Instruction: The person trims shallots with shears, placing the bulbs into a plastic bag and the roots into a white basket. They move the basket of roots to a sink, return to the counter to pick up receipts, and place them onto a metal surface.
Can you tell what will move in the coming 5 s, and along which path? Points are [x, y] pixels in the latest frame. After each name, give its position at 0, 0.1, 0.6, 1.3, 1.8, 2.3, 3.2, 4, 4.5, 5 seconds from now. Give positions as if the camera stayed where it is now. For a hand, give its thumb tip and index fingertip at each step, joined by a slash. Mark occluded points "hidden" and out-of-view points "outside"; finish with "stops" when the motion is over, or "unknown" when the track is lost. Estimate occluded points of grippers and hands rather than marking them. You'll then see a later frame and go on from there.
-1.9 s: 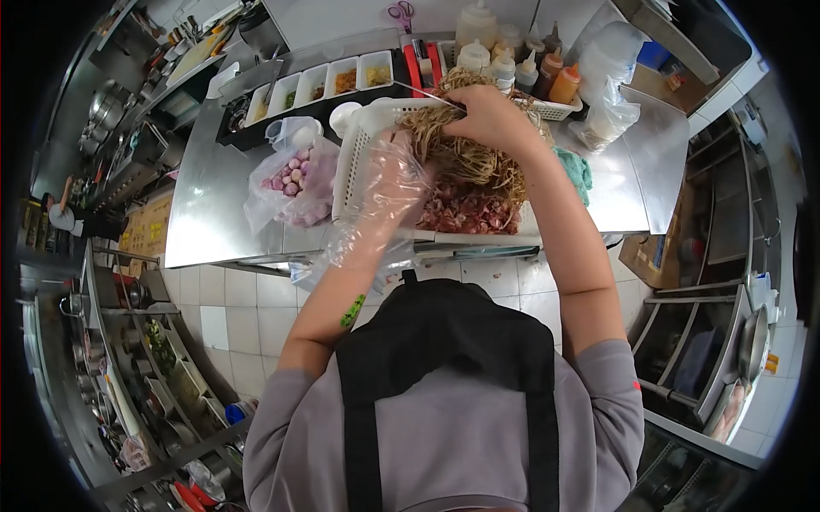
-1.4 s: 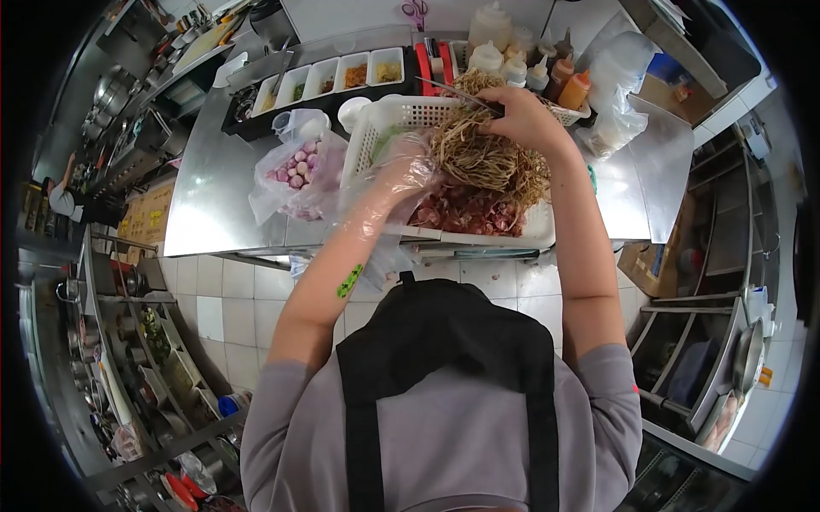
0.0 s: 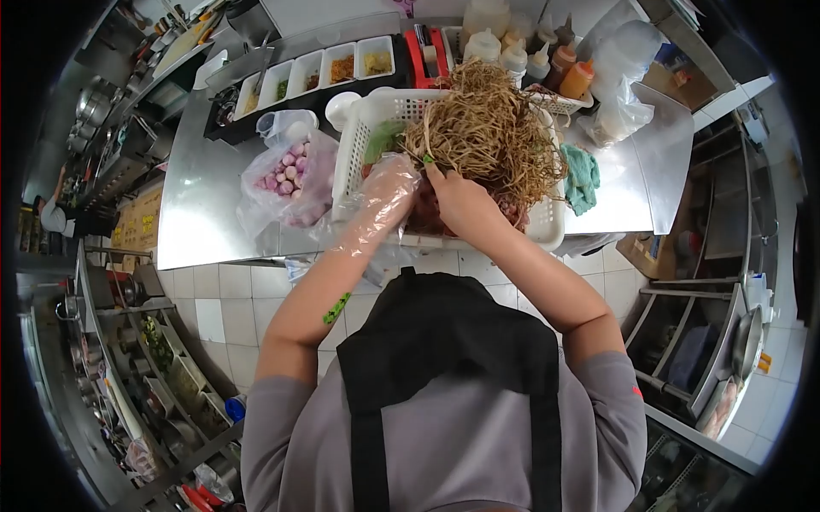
bunch of dried shallot stalks: [471, 128] [465, 127] [461, 127] [466, 132] [455, 129] [448, 138] [451, 132] [438, 124] [445, 132] [446, 135]
kitchen knife: hidden hidden hidden hidden [424, 157] [430, 166] [441, 184] [432, 160] hidden hidden
left hand: [407, 181]/[405, 178] [404, 177]/[403, 176] [410, 174]/[409, 177] [419, 172]/[419, 169] [390, 195]/[390, 175] [392, 196]/[396, 178] [397, 175]/[392, 165] [414, 170]/[413, 139] [441, 165]/[440, 174] [422, 164]/[416, 146]
right hand: [446, 195]/[436, 169] [439, 189]/[430, 165] [430, 186]/[426, 173] [440, 194]/[439, 192] [449, 181]/[438, 159] [432, 193]/[415, 177] [474, 197]/[458, 185] [457, 173]/[447, 158] [475, 134]/[463, 115] [443, 175]/[441, 112]

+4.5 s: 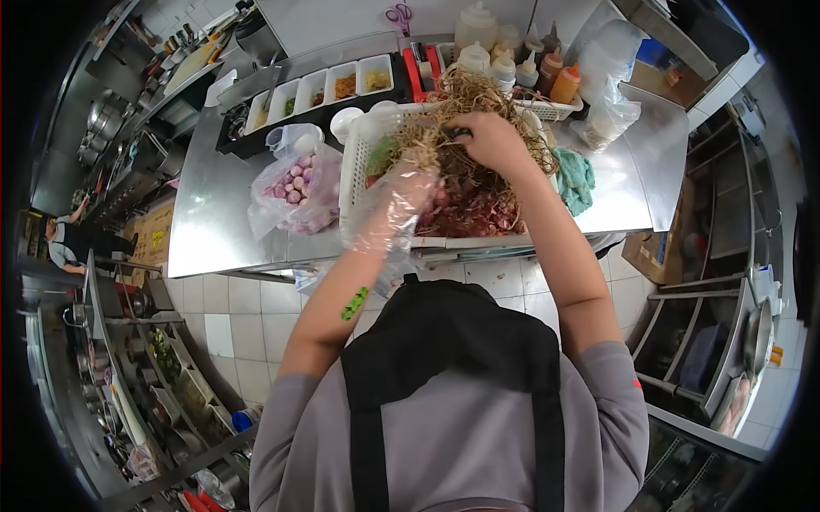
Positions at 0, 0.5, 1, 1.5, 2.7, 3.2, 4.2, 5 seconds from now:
bunch of dried shallot stalks: [438, 138] [439, 141] [448, 120] [460, 124] [485, 125] [530, 85] [501, 122] [600, 58]
kitchen knife: hidden hidden hidden [501, 48] [527, 87] [527, 77] [528, 58] hidden
left hand: [437, 169]/[436, 178] [417, 167]/[412, 152] [422, 181]/[414, 147] [422, 174]/[415, 150] [458, 175]/[462, 175] [453, 202]/[448, 197] [386, 169]/[381, 170] [486, 164]/[460, 128]
right hand: [466, 138]/[454, 122] [438, 178]/[435, 121] [479, 87]/[473, 62] [492, 81]/[486, 82] [506, 95]/[480, 89] [564, 38]/[537, 28] [522, 105]/[519, 86] outside

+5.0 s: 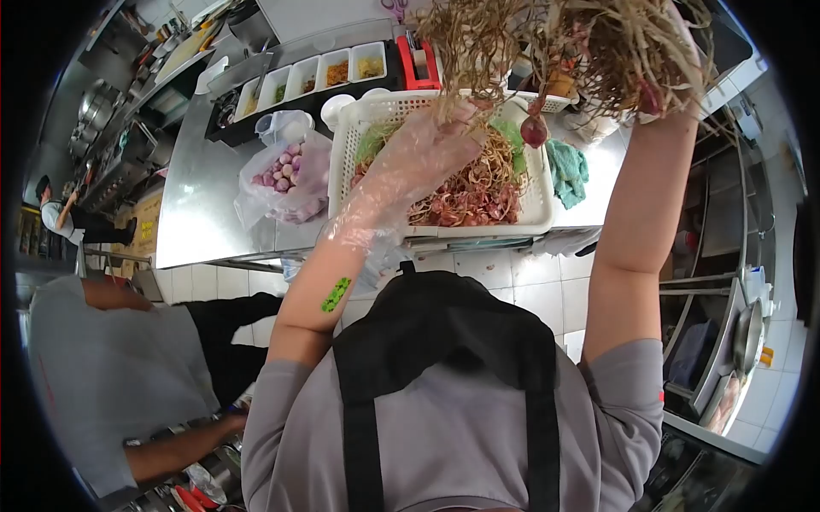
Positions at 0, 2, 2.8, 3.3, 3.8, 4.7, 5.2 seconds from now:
bunch of dried shallot stalks: [602, 51] hidden [497, 109] [440, 147] hidden hidden hidden
left hand: [480, 153]/[454, 116] [376, 94]/[377, 92] [427, 84]/[418, 70] [374, 10]/[390, 16] [338, 20]/[355, 28] [376, 115]/[364, 118] [453, 159]/[460, 144]

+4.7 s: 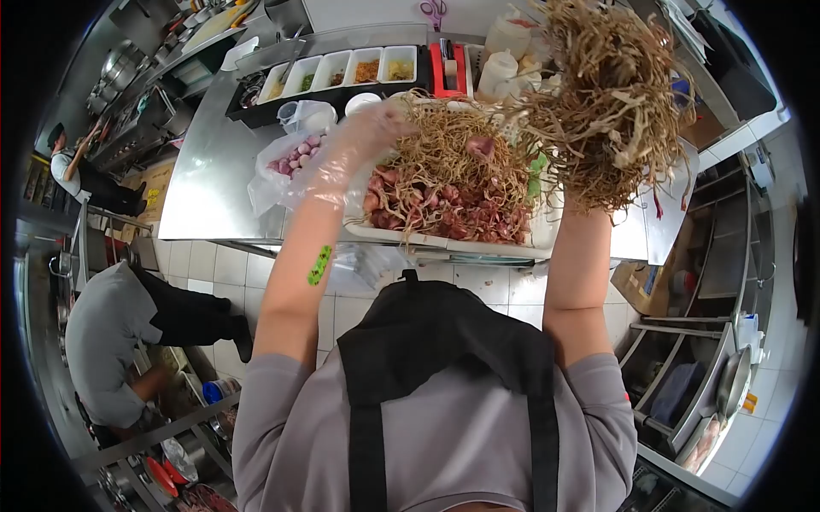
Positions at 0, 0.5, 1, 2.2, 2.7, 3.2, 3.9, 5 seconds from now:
bunch of dried shallot stalks: hidden hidden [499, 175] [588, 102] [518, 123] [637, 99] [700, 114] [498, 152]
left hand: [403, 119]/[390, 120] [474, 176]/[483, 161] [450, 142]/[453, 124] [441, 135]/[419, 128] [502, 108]/[499, 86] [446, 206]/[436, 187] [581, 214]/[590, 180] [469, 140]/[467, 128]

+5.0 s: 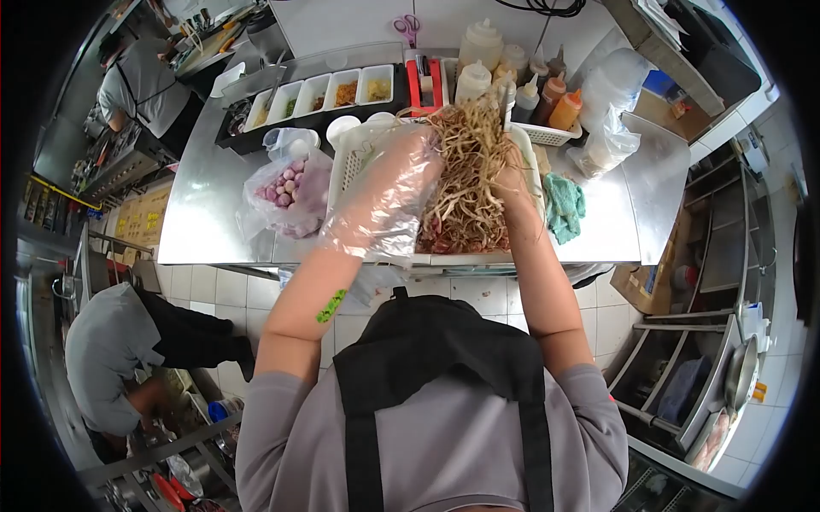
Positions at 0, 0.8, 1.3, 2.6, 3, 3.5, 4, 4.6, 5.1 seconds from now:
bunch of dried shallot stalks: [469, 166] [521, 148] hidden hidden [393, 190] [221, 320] [146, 368] [108, 293] [101, 263]
kitchen knife: [509, 108] [587, 107] hidden hidden hidden hidden hidden [98, 261] hidden
left hand: [437, 158]/[435, 146] [405, 134]/[411, 119] [410, 141]/[399, 117] [345, 126]/[364, 117] [210, 180]/[254, 85] [133, 328]/[119, 279] [107, 366]/[102, 329] [82, 309]/[82, 286] [72, 269]/[78, 252]
right hand: [472, 153]/[475, 125] [533, 164]/[530, 136] unknown

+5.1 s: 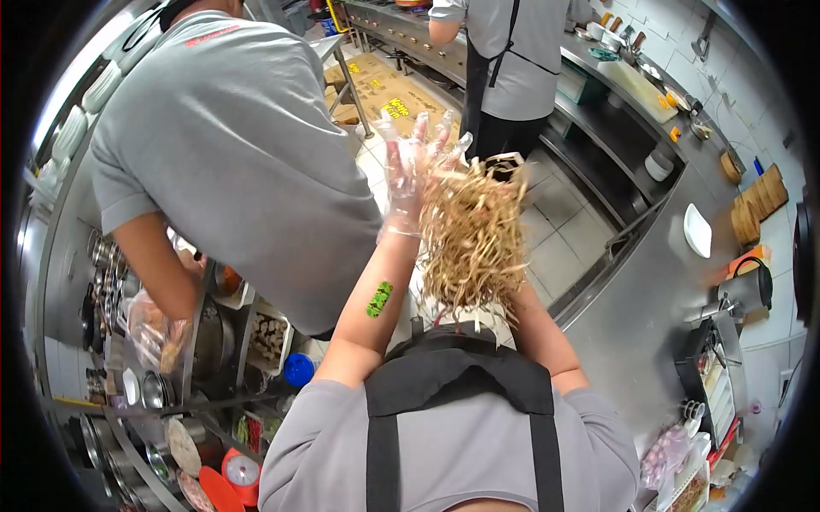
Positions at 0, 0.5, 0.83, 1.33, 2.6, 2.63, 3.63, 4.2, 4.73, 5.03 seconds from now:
bunch of dried shallot stalks: [471, 237] [466, 148] [471, 128] [474, 128] [405, 35] [403, 34] [298, 54] [288, 42] [270, 34] [273, 44]
kitchen knife: hidden hidden hidden [488, 79] [405, 13] [402, 11] [295, 39] [301, 23] hidden hidden
left hand: [387, 142]/[417, 118] [434, 94]/[387, 87] [422, 77]/[435, 81] [360, 65]/[363, 69] [326, 53]/[322, 57] [323, 55]/[318, 59] [290, 45]/[289, 48] [281, 39]/[283, 43] [276, 26]/[267, 37] [279, 35]/[271, 49]

